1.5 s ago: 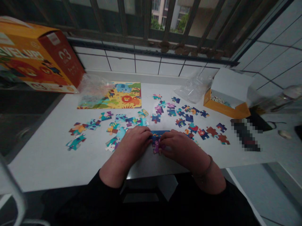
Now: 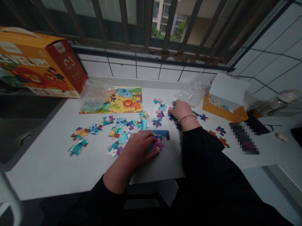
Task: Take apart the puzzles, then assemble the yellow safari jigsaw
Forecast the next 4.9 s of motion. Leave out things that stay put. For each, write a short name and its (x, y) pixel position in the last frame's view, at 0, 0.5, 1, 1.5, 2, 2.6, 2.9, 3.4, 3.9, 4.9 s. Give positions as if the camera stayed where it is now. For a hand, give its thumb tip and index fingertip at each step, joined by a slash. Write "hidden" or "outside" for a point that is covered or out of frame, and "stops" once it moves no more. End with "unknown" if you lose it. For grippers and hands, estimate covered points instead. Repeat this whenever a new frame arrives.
purple and navy octopus puzzle piece: (171, 110) (168, 145) (167, 143) (166, 144) (168, 143) (170, 142) stops
dark purple tentacle puzzle piece: (160, 114) (160, 114) (160, 114) (160, 114) (160, 114) (160, 114) (159, 114) (157, 135) (164, 134) (172, 155)
left hand: (156, 151)/(157, 141) (155, 151)/(157, 141) (155, 152)/(157, 141) (156, 152)/(157, 141) (153, 143)/(153, 132) (149, 139)/(153, 134) (150, 142)/(156, 138) (155, 139)/(152, 127) (154, 141)/(154, 140) (153, 146)/(157, 142)
right hand: (172, 110)/(175, 105) (170, 149)/(165, 144) (172, 149)/(167, 140) (169, 149)/(164, 147) (158, 150)/(154, 145) (162, 113)/(165, 113) (158, 115)/(160, 108) (159, 133)/(158, 124) (165, 135)/(163, 129) (172, 152)/(166, 147)

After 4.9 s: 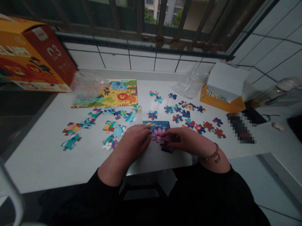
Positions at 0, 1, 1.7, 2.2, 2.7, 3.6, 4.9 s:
pink octopus puzzle piece: (157, 135) (158, 135) (157, 132) (155, 129) stops
dark purple tentacle puzzle piece: (167, 147) (172, 137) (169, 143) (167, 142) (167, 142) (166, 139) (166, 139)
teal and pink puzzle piece: (153, 94) (153, 94) (153, 94) (153, 94) (153, 94) (152, 93) (158, 141)
blue joined puzzle strip: (156, 126) (156, 125) (153, 123) (152, 120) stops
left hand: (148, 139)/(152, 135) (152, 142)/(153, 135) (150, 137)/(156, 135) (149, 136)/(156, 134) (148, 136)/(156, 133) (148, 137)/(156, 132) (153, 145)/(154, 140)
right hand: (168, 144)/(161, 139) (172, 138)/(169, 132) (169, 140)/(171, 139) (166, 138)/(169, 138) (168, 136)/(167, 136) (154, 95)/(153, 93) (162, 147)/(160, 143)

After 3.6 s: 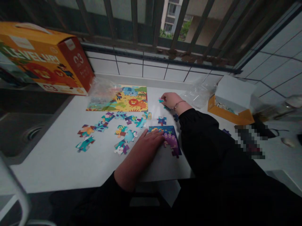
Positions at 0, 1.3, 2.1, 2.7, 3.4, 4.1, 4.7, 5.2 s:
teal and pink puzzle piece: (162, 100) (169, 148) (169, 149) (168, 148) (169, 144) stops
dark blue puzzle piece: (162, 121) (162, 121) (162, 121) (167, 116) (171, 134) (161, 137) (156, 150) (155, 149)
left hand: (158, 143)/(166, 139) (163, 152)/(164, 147) (164, 157)/(165, 147) (163, 153)/(166, 145) (162, 141)/(162, 127) (156, 144)/(159, 130) (150, 148)/(158, 142) (154, 155)/(154, 147)
right hand: (163, 102)/(162, 100) (172, 155)/(170, 150) (170, 135)/(170, 138) (167, 120)/(168, 112) (172, 136)/(173, 127) (173, 129)/(171, 126) (174, 130)/(172, 130) (176, 129)/(174, 130)

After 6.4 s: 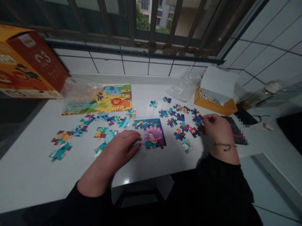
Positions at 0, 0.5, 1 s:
dark blue puzzle piece: (199, 120) (195, 119) (177, 110)
right hand: (205, 120)/(202, 119) (196, 119)/(195, 119) (175, 110)/(173, 110)

